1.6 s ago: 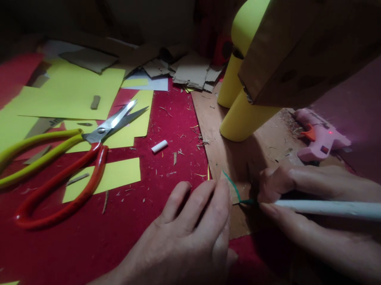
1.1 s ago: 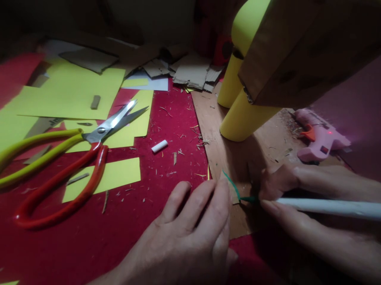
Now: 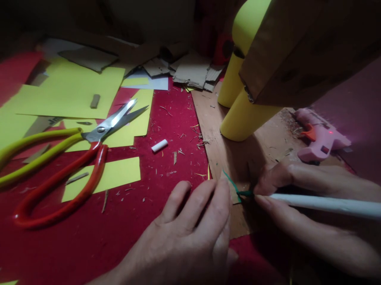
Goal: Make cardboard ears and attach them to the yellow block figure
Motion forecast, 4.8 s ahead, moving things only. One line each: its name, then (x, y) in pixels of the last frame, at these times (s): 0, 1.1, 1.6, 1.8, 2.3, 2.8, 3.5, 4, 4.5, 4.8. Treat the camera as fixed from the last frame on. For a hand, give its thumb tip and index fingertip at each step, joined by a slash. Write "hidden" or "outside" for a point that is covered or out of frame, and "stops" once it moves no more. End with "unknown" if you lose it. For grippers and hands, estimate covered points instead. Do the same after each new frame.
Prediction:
white marker with green tip: (316, 203) (318, 205) (314, 201) (315, 204) (311, 198) (311, 198) (310, 196) (310, 197) (307, 196) (306, 196)
right hand: (262, 191)/(265, 205) (265, 193)/(269, 210) (262, 188)/(264, 202) (267, 193)/(268, 209) (261, 186)/(260, 198) (259, 184)/(259, 195) (258, 183)/(259, 195) (256, 182)/(260, 194) (252, 182)/(256, 190) (252, 181)/(254, 189)

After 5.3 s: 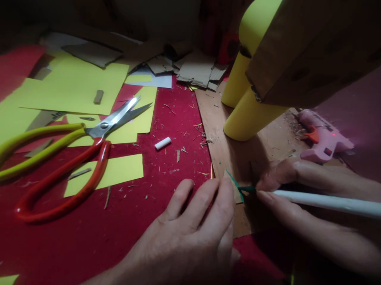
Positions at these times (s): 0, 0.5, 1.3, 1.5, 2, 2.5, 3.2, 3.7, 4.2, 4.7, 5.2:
white marker with green tip: (316, 199) (315, 197) (319, 205) (318, 206) (319, 209) (322, 197) (318, 193) stops
right hand: (264, 186)/(266, 200) (261, 181)/(261, 195) (268, 193)/(272, 206) (269, 194)/(273, 209) (270, 198)/(279, 216) (269, 185)/(275, 196) (253, 179)/(258, 187) (251, 178)/(255, 185) unknown

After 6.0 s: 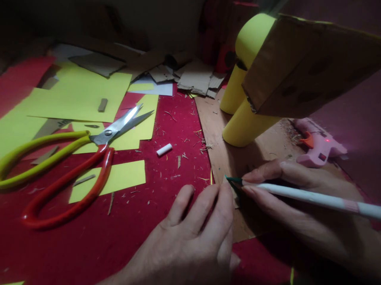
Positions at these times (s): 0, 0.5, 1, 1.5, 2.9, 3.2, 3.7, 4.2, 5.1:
white marker with green tip: (307, 197) (306, 195) (323, 188) (337, 197) (327, 199) (324, 200) (322, 203) (321, 205) (318, 210)
right hand: (247, 183)/(250, 189) (243, 187)/(243, 188) (261, 177)/(259, 172) (270, 181)/(266, 184) (259, 190)/(265, 204) (260, 191)/(266, 205) (260, 192)/(266, 206) (265, 195)/(272, 213) (265, 200)/(274, 222)

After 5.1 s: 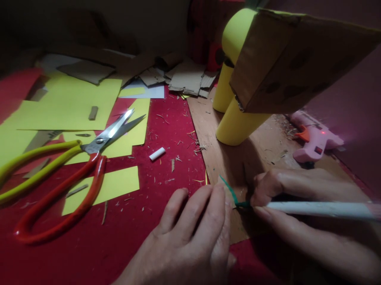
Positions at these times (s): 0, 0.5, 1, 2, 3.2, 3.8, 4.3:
white marker with green tip: (312, 208) (317, 203) (314, 209) (352, 213) (344, 255) hidden hidden
left hand: (228, 235)/(230, 201) (229, 238)/(231, 201) (228, 238)/(230, 202) (227, 236)/(234, 203) (206, 233)/(219, 177) (208, 240)/(211, 167) (216, 248)/(222, 172)
right hand: (259, 200)/(268, 222) (263, 196)/(272, 212) (259, 201)/(270, 224) (266, 183)/(263, 178) (268, 198)/(274, 187) (275, 199)/(272, 193) unknown

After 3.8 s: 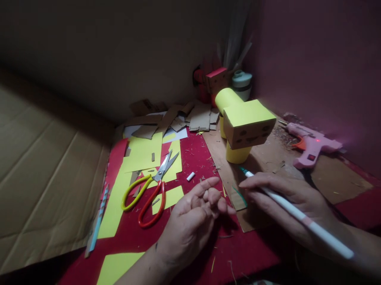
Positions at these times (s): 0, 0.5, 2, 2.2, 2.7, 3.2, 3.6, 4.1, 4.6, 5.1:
white marker with green tip: (293, 211) (275, 233) (290, 243) (321, 220) (289, 193) (286, 198) (283, 200) stops
left hand: (221, 214)/(219, 182) (226, 218)/(225, 184) (226, 216)/(220, 183) (236, 232)/(248, 224) (243, 228)/(242, 198) (243, 223)/(238, 196) stops
right hand: (254, 195)/(244, 191) (236, 209)/(230, 204) (247, 209)/(244, 216) (259, 195)/(251, 203) (247, 189)/(250, 193) (246, 188)/(246, 192) (244, 188)/(244, 192) (243, 189)/(243, 192) (244, 189)/(245, 194) (243, 189)/(245, 196)

